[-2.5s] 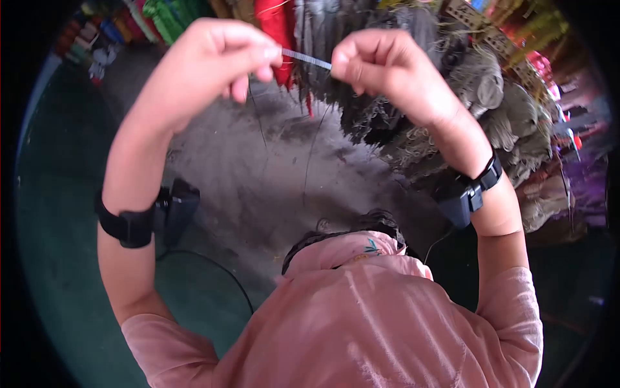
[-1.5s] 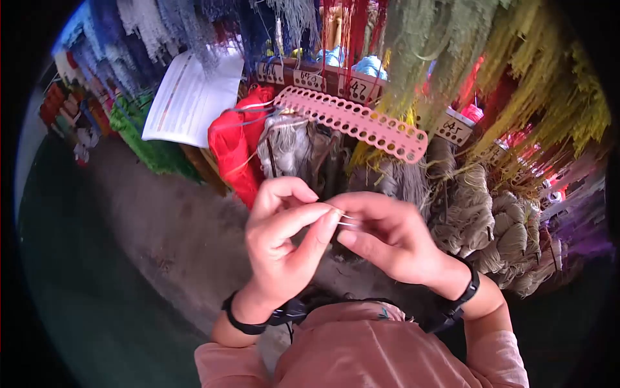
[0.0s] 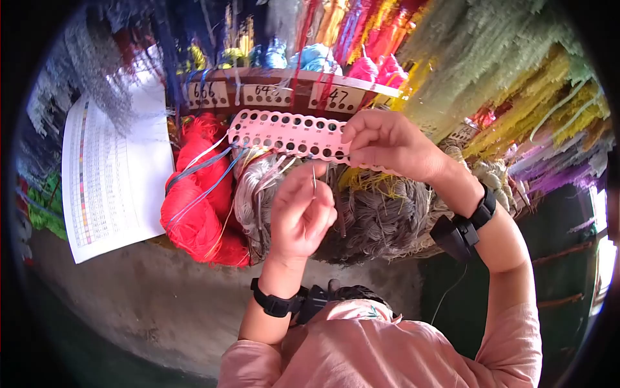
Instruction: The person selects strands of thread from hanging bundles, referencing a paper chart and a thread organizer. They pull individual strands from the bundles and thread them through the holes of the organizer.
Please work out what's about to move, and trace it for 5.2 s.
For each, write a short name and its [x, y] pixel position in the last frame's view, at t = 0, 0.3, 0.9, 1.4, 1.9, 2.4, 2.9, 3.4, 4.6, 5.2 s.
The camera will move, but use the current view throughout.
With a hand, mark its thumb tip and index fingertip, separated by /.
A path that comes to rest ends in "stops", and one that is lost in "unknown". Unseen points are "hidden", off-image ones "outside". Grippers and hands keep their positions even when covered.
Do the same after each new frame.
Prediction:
pink perforated thread organizer: [315, 138] [339, 140] [400, 148] [392, 162] stops
dark gray thread bundle: hidden hidden hidden [439, 174] [439, 174] [439, 174] [439, 174] [439, 174] [405, 187] [398, 191]
left hand: [309, 182]/[320, 162] [312, 194]/[312, 198] [257, 285]/[264, 285] [370, 282]/[370, 280] [456, 275]/[454, 270] [444, 261]/[443, 255] [439, 243]/[443, 234] [415, 236]/[421, 212] [408, 238]/[411, 220] [408, 239]/[410, 222]
right hand: [355, 159]/[346, 145] [358, 164]/[347, 151] [369, 186]/[353, 167] [495, 263]/[492, 261] [494, 245]/[492, 244] [499, 247]/[498, 243] [571, 278]/[572, 279] [449, 233]/[445, 231] [423, 209]/[423, 190] [438, 208]/[415, 195]

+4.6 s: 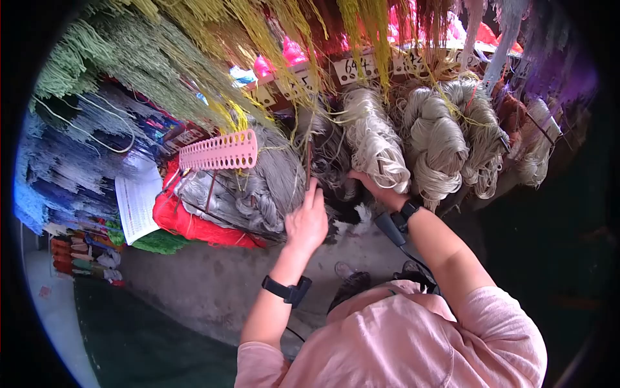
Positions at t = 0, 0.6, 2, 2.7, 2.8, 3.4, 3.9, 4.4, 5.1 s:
pink perforated thread organizer: [219, 153] [219, 153] [219, 153] [219, 153] [219, 153] [219, 153] [178, 191] [194, 185] [194, 185]
large gray thread bundle: [271, 189] [271, 189] [271, 189] [271, 189] [271, 189] [271, 189] [271, 189] [271, 189] [293, 173]
dark gray thread bundle: [329, 155] [330, 161] [324, 145] [321, 139] [321, 139] [321, 139] hidden hidden hidden
bright yellow thread bunch: [232, 116] [232, 116] [232, 116] [232, 116] [232, 116] [232, 116] [232, 116] [265, 122] [273, 118]
sage green thread bundle: [136, 78] [136, 78] [136, 78] [136, 78] [136, 78] [136, 78] [136, 78] [220, 64] [212, 31]
left hand: [321, 211]/[318, 190] [323, 212]/[320, 193] [210, 192]/[221, 187] [251, 157]/[247, 135] [253, 137]/[245, 115] [217, 200]/[224, 196] [173, 199]/[178, 201] [179, 208]/[190, 206] [258, 213]/[256, 194]
right hand: [351, 175]/[356, 152] [378, 169]/[358, 159] [339, 218]/[333, 198] [310, 206]/[295, 177] [307, 208]/[288, 178] [300, 219]/[282, 193] [226, 150]/[221, 123] [271, 102]/[271, 61] [293, 125]/[304, 105]

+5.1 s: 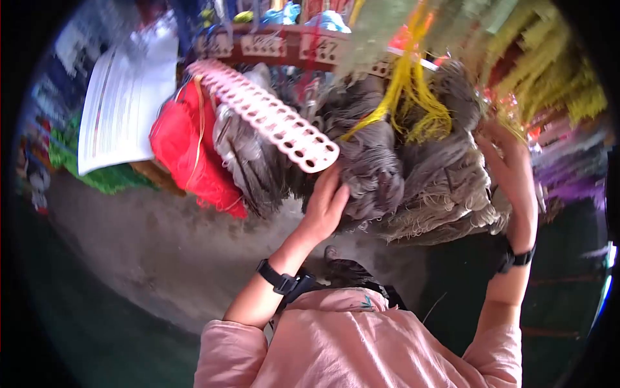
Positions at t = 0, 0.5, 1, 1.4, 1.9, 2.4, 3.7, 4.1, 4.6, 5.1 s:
large gray thread bundle: [366, 155] [376, 167] [378, 174] [384, 167] [375, 165] [377, 166] [371, 170] [372, 167] stops
left hand: [346, 189]/[338, 164] [339, 200]/[337, 184] [313, 160]/[316, 143] [335, 157]/[333, 140] [318, 167]/[322, 157] [317, 160]/[321, 146] [308, 169]/[301, 153] [305, 177]/[299, 162] [322, 136]/[315, 132] [314, 132]/[309, 131]
right hand: [485, 142]/[491, 132] [300, 206]/[290, 192] [341, 203]/[347, 171] [339, 203]/[343, 170] [386, 224]/[379, 214] [320, 169]/[333, 140] [342, 172]/[341, 152] [337, 164]/[335, 144] [335, 155]/[333, 138] [334, 146]/[336, 139]

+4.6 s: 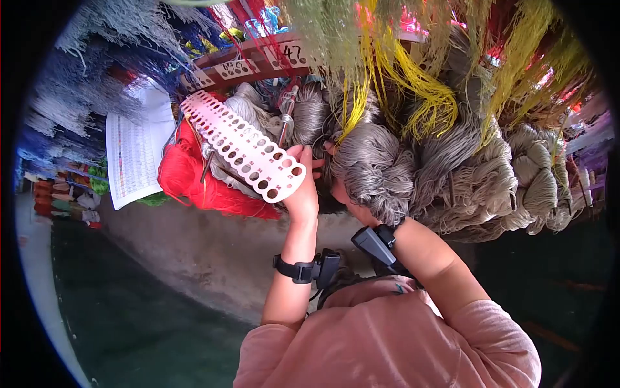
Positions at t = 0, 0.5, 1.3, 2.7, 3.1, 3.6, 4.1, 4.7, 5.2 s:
pink perforated thread organizer: [242, 147] [242, 147] [242, 147] [242, 147] [242, 147] [242, 147] [260, 153] [253, 149] [249, 147]
gray thread strand: hidden hidden hidden hidden [163, 280] [225, 139] [236, 130] [239, 144] [239, 145]
left hand: [307, 149]/[303, 144] [299, 145]/[298, 143] [295, 169]/[298, 172] [150, 314]/[152, 312] [143, 300]/[146, 294] [210, 195]/[223, 178] [267, 189]/[262, 183] [229, 162]/[231, 152] [228, 158]/[234, 154]
right hand: [332, 162]/[333, 142] [330, 153]/[334, 143] [332, 159]/[335, 146] [145, 313]/[139, 300] [159, 310]/[157, 300] [197, 150]/[202, 151] [217, 132]/[222, 131] [228, 138]/[236, 136] [231, 144]/[240, 142]

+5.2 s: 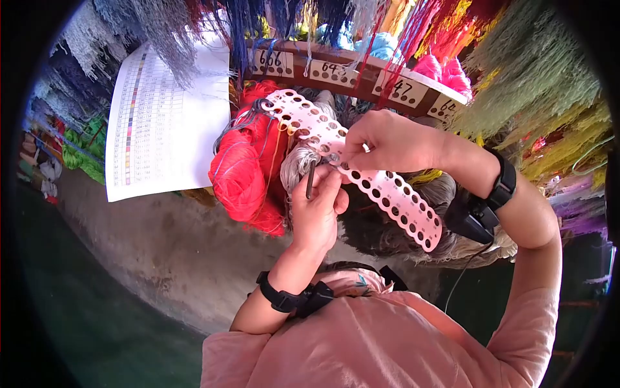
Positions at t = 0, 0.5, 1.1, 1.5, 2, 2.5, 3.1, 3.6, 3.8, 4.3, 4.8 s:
pink perforated thread organizer: [351, 167] [357, 167] [350, 160] [329, 147] [325, 143] [325, 143] [325, 143] [325, 143] [341, 158] [332, 150] [190, 156]
paper color chart: [167, 121] [167, 121] [167, 121] [167, 121] [167, 121] [167, 121] [167, 121] [167, 121] [165, 121] [136, 144] [101, 170]
gray thread strand: [331, 160] [347, 192] [327, 186] [327, 186] [327, 186] [327, 186] [327, 186] [327, 186] [327, 186] hidden hidden
left hand: [335, 173]/[341, 171] [348, 199]/[362, 175] [218, 285]/[224, 295] [224, 269]/[225, 265] [208, 236]/[210, 234] [214, 252]/[217, 252] [218, 250]/[221, 249] [145, 191]/[156, 185] [92, 139]/[121, 139] [98, 184]/[101, 170] [93, 237]/[93, 229]
right hand: [356, 161]/[361, 162] [391, 199]/[398, 194] [389, 211]/[384, 180] [385, 214]/[371, 174] unknown

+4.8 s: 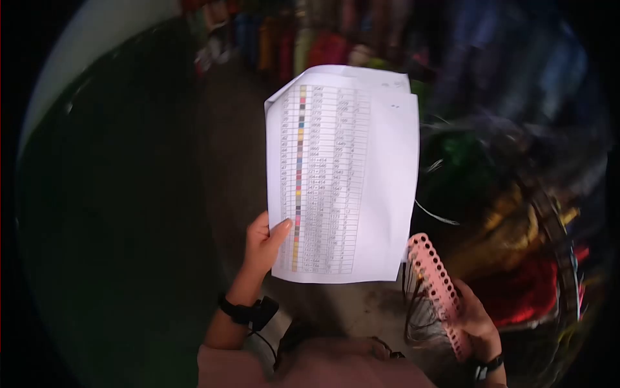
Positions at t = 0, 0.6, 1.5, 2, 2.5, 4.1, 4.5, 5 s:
pink perforated thread organizer: [439, 291] [419, 243] [383, 172] [363, 170] [367, 154] [332, 100] stops
paper color chart: [343, 177] [328, 191] [307, 173] [292, 183] [291, 164] [251, 72] [251, 72] hidden
left hand: [255, 213]/[262, 202] [292, 225]/[289, 217] [284, 203]/[276, 198] [282, 203]/[277, 200] [268, 187]/[262, 186] unknown
right hand: [415, 329]/[428, 281] [372, 206]/[364, 203] [341, 148]/[332, 150] [321, 156]/[314, 160] [320, 136]/[313, 141] unknown

